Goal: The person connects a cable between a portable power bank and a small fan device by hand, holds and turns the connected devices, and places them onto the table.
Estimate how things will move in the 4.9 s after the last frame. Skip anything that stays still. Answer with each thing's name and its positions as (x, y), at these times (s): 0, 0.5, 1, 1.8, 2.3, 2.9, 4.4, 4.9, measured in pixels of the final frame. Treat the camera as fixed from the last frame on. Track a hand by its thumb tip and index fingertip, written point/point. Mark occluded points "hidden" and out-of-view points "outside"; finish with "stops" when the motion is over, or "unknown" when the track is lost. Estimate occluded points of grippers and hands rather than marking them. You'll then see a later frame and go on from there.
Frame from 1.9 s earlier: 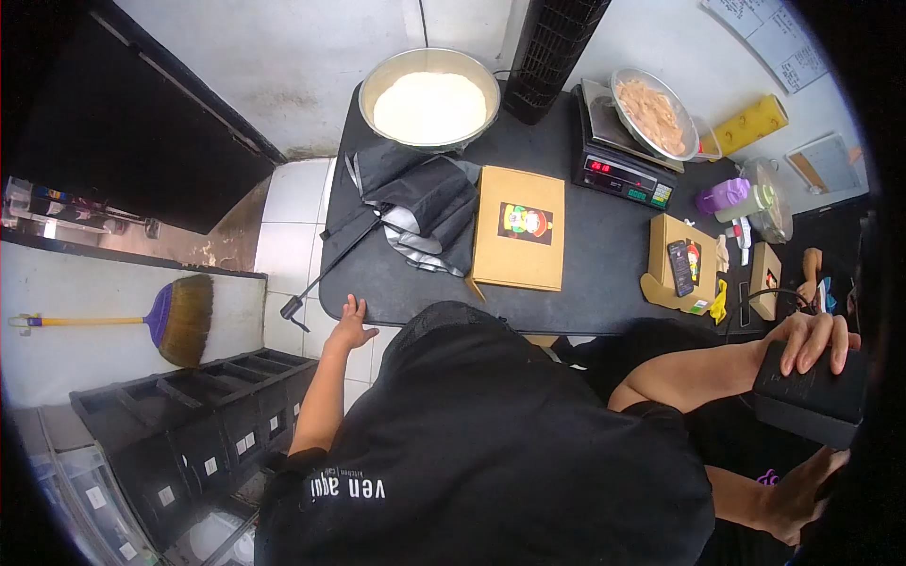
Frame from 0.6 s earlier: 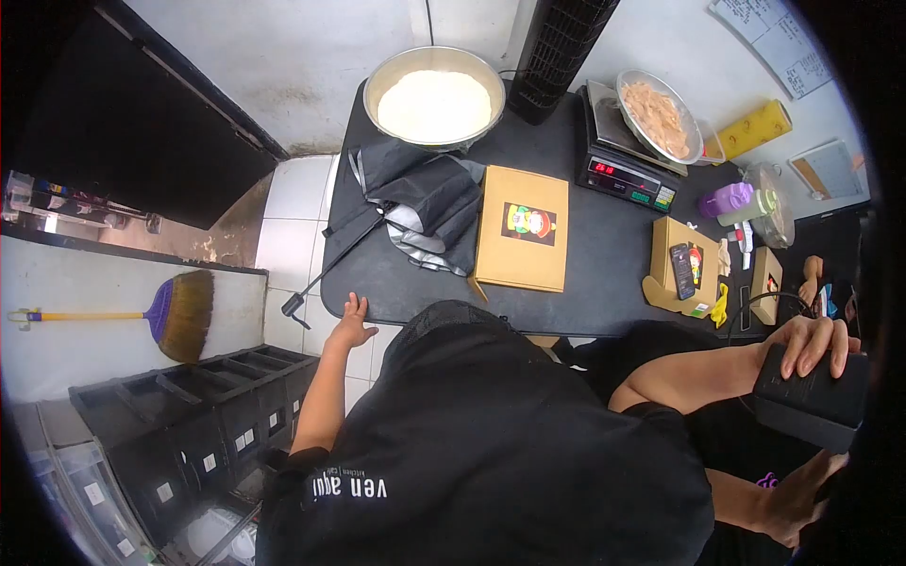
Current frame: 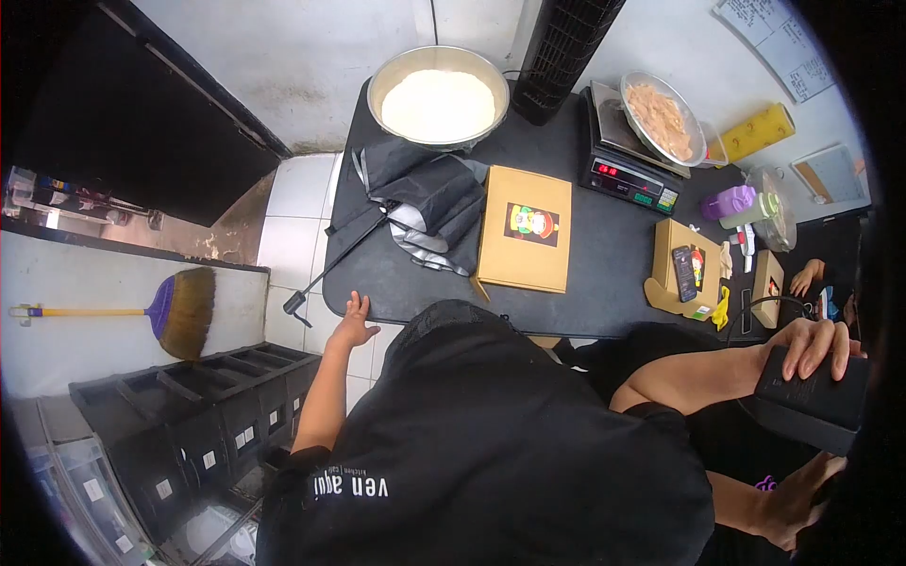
black power bank with barcode label: (810, 399) (812, 397) (809, 408) (810, 417) (813, 418) (799, 390) (736, 386) (719, 353)
short thin black cable: hidden hidden hidden hidden hidden hidden (760, 412) (736, 401)
right hand: (852, 377)/(845, 364) (849, 381)/(854, 351) (845, 394)/(849, 366) (845, 409)/(853, 376) unknown

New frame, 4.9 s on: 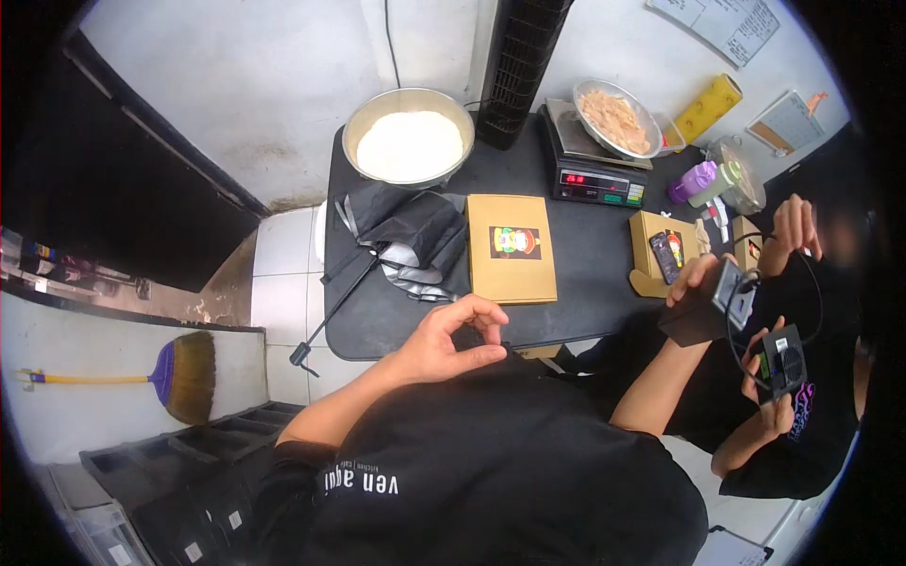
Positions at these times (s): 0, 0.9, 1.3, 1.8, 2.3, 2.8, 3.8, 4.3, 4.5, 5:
black power bank with barcode label: (706, 304) (673, 279) (674, 284) (670, 280) (658, 272) (658, 267) (649, 260) stops
small black fan device: (781, 359) (781, 359) (781, 359) (783, 361) (776, 369) (774, 359) (783, 329) (784, 332) (785, 333) (798, 326)
short thin black cable: (733, 340) (699, 286) (689, 269) (681, 257) (672, 247) (660, 242) (646, 235) stops
left hand: (500, 353)/(501, 322) (657, 412)/(687, 372) (725, 413)/(761, 366) (746, 373)/(793, 332) (752, 366)/(785, 345) (752, 348)/(785, 330) (755, 342)/(785, 303) (756, 339)/(784, 305) (757, 341)/(785, 305) (770, 342)/(799, 298)
right hand: (752, 315)/(714, 261) (714, 279)/(683, 249) (715, 291)/(687, 257) (709, 286)/(683, 254) (701, 279)/(678, 249) (703, 276)/(685, 248) (695, 272)/(683, 247) stops

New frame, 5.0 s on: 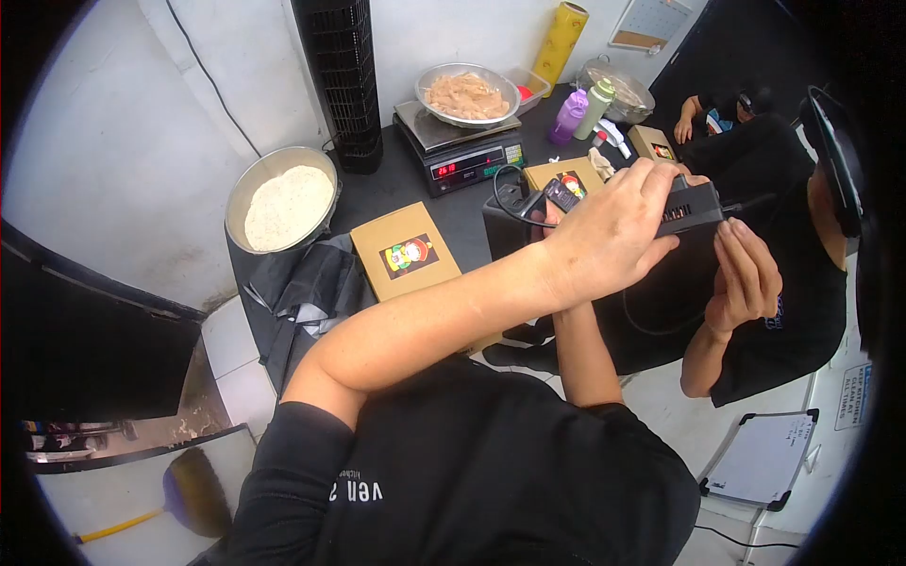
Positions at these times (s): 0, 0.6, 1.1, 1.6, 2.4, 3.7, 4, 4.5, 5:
black power bank with barcode label: (511, 224) (500, 225) (486, 229) hidden hidden hidden hidden hidden hidden
small black fan device: (688, 208) (669, 199) (653, 228) (644, 229) (656, 240) (665, 250) (665, 248) (654, 244) (628, 224)
short thin black cable: (500, 202) (481, 207) (466, 208) hidden hidden hidden hidden hidden hidden
left hand: (667, 241)/(677, 175) (659, 239)/(655, 168) (631, 253)/(653, 187) (604, 249)/(638, 191) (612, 256)/(651, 204) (618, 264)/(661, 213) (617, 265)/(660, 210) (616, 248)/(646, 212) (593, 239)/(629, 182)
right hand: (559, 211)/(544, 193) (554, 208)/(540, 195) (523, 216)/(511, 197) unknown

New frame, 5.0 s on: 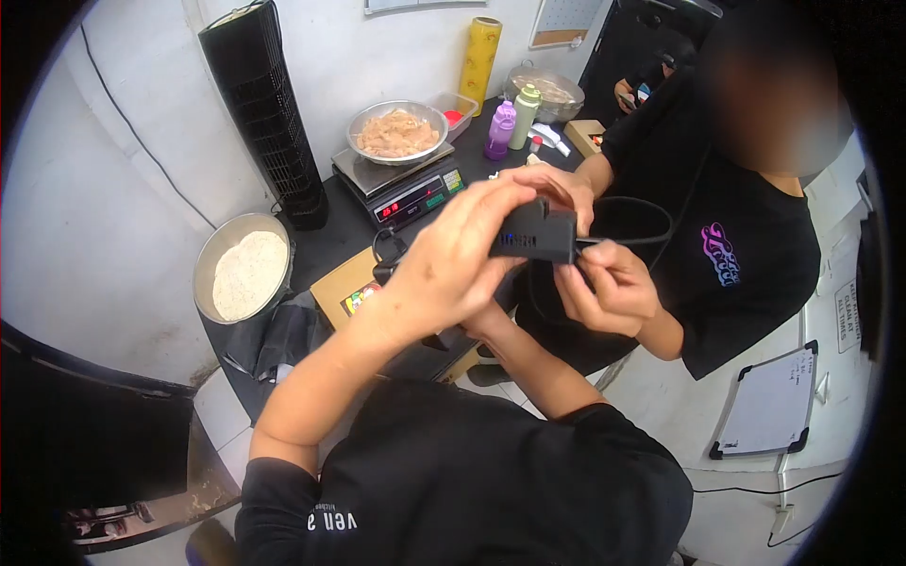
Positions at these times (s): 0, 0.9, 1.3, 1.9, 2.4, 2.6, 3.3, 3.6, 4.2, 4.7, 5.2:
black power bank with barcode label: hidden (418, 336) (378, 354) (411, 321) (452, 315) (457, 316) (449, 319) (450, 333) (420, 343) (415, 350) (412, 359)
small black fan device: (535, 233) (313, 261) (288, 279) (314, 230) (336, 224) (341, 218) (343, 210) (357, 241) (336, 291) (326, 294) (323, 304)
short thin black cable: hidden (377, 273) (339, 293) (338, 294) (374, 290) (379, 284) (375, 286) (372, 296) (375, 289) (367, 293) (363, 301)
left hand: (509, 256)/(527, 193) (298, 237)/(329, 231) (275, 263)/(302, 260) (301, 233)/(312, 228) (320, 223)/(340, 215) (323, 220)/(345, 206) (325, 211)/(350, 200) (332, 234)/(351, 214) (314, 268)/(357, 262) (309, 269)/(352, 271) (305, 279)/(348, 284)

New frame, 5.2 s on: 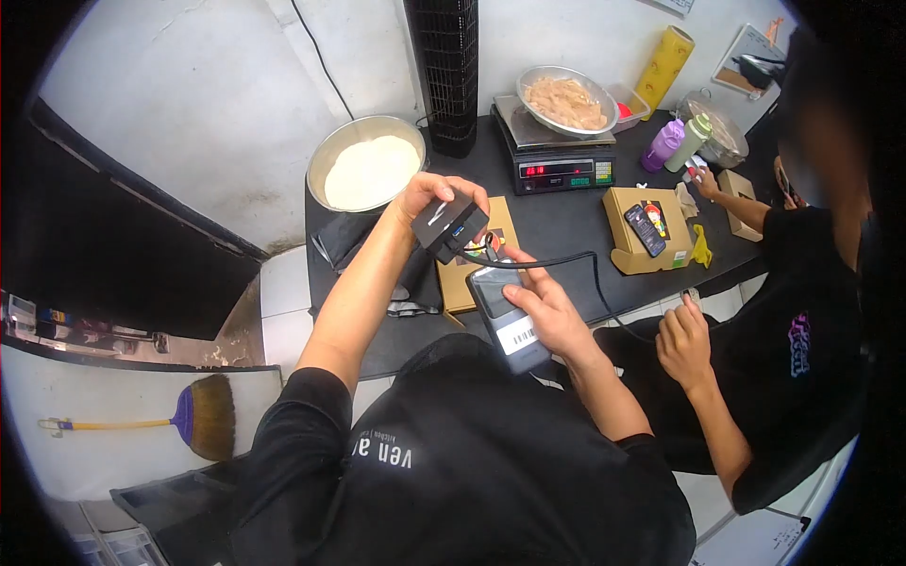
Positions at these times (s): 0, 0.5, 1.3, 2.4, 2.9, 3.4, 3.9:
black power bank with barcode label: (508, 317) (457, 334) (454, 301) (472, 280) (485, 276) (481, 263) (470, 273)
small black fan device: (449, 225) (435, 234) (437, 264) (433, 259) (454, 226) (478, 210) (478, 210)
short thin black cable: (488, 241) (474, 252) (479, 242) (484, 245) (483, 252) (454, 228) (453, 241)
left hand: (443, 194)/(482, 217) (430, 206)/(462, 218) (424, 254)/(444, 234) (420, 231)/(447, 246) (453, 219)/(450, 221) (474, 241)/(460, 238) (486, 269)/(479, 274)
right hand: (510, 294)/(505, 255) (496, 299)/(502, 249) (499, 280)/(502, 252) (505, 276)/(504, 258) (498, 276)/(495, 275) (492, 273)/(500, 272) (481, 282)/(489, 281)

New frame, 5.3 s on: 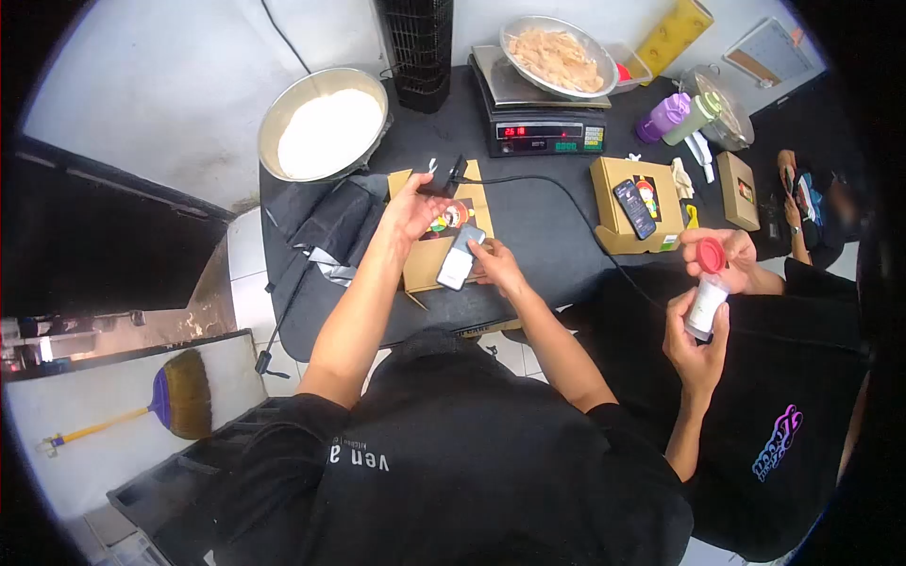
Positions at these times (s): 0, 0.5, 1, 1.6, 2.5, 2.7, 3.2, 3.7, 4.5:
black power bank with barcode label: (460, 256) (447, 280) stops
small black fan device: (443, 177) (414, 172) (416, 216) (416, 212) (437, 194) (436, 196) (434, 193) (424, 189) (417, 180)
short thin black cable: (456, 212) hidden hidden (416, 153) (494, 192) (496, 192) (500, 202) (487, 204) hidden
left hand: (430, 176)/(439, 178) (394, 184)/(420, 166) (400, 223)/(422, 180) (352, 197)/(418, 170) (383, 184)/(444, 179) (382, 184)/(444, 180) (385, 179)/(447, 177) (378, 177)/(440, 177) (371, 175)/(439, 178)
right hand: (471, 243)/(484, 243) (472, 248)/(494, 226) (442, 253)/(448, 215) (447, 244)/(456, 207) (473, 243)/(478, 207) (472, 245)/(478, 211) (497, 269)/(500, 240) (615, 276)/(614, 245) (593, 268)/(589, 239)

